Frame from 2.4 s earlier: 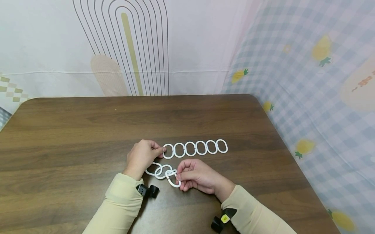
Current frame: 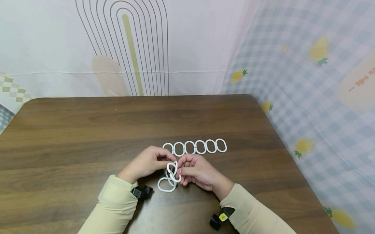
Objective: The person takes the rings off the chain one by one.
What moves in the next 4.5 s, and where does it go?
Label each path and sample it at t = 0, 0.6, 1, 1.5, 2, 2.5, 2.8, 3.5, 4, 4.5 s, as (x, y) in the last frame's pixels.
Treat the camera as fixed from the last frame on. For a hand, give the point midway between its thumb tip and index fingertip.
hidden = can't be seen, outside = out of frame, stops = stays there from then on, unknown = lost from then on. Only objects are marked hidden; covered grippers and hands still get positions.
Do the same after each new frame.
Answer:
white plastic ring: (175, 174) (175, 172) (177, 168) (178, 166) (179, 164) (180, 164) (179, 164) (179, 165) (183, 160) hidden
white plastic ring: (172, 169) (174, 165) (175, 163) (174, 163) (171, 162) (169, 162) (168, 162) (166, 159) (165, 158) hidden
white plastic ring: (171, 179) (170, 173) (169, 172) (169, 172) (169, 172) (169, 171) (168, 171) (165, 169) (163, 168) hidden
white plastic ring: (166, 185) (170, 181) (173, 181) (175, 180) (176, 178) (175, 177) (174, 177) (171, 175) (169, 174) hidden
left hand: (177, 164) (173, 162) (172, 161) (171, 162) (169, 161) (168, 161) (166, 160) (164, 158) (162, 157) unknown
right hand: (179, 171) (180, 169) (182, 165) (183, 164) (184, 163) (185, 162) (184, 162) (184, 163) (189, 158) unknown

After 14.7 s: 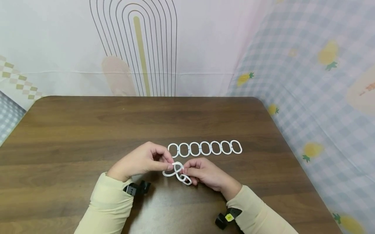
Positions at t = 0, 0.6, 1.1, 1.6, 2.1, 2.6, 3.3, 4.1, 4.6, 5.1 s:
white plastic ring: (172, 170) (168, 157) (164, 150) stops
left hand: (173, 167) (167, 154) (162, 149) (160, 147) (161, 149) (160, 149) (158, 150) (157, 149) (166, 158) (176, 167)

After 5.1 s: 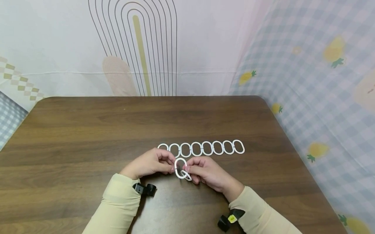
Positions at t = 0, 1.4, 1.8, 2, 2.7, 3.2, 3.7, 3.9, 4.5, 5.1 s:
white plastic ring: (181, 168) (183, 164) (183, 165) (183, 168) (184, 172) stops
white plastic ring: (186, 175) (179, 174) (177, 170) (177, 170) (177, 168) (177, 168) (177, 169) (177, 168) (175, 165) (167, 155)
left hand: (177, 168) (179, 169) (178, 168) (178, 167) (177, 165) (178, 166) (177, 166) (177, 165) (175, 163) (166, 153)
right hand: (186, 170) (189, 165) (188, 168) (188, 172) (187, 178) (187, 181) stops

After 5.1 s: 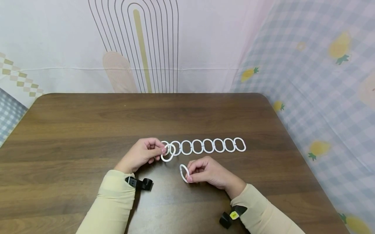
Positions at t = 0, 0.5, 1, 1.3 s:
white plastic ring: (168, 153) (159, 148) (152, 147) (152, 146)
left hand: (167, 151) (158, 146) (150, 146) (150, 145)

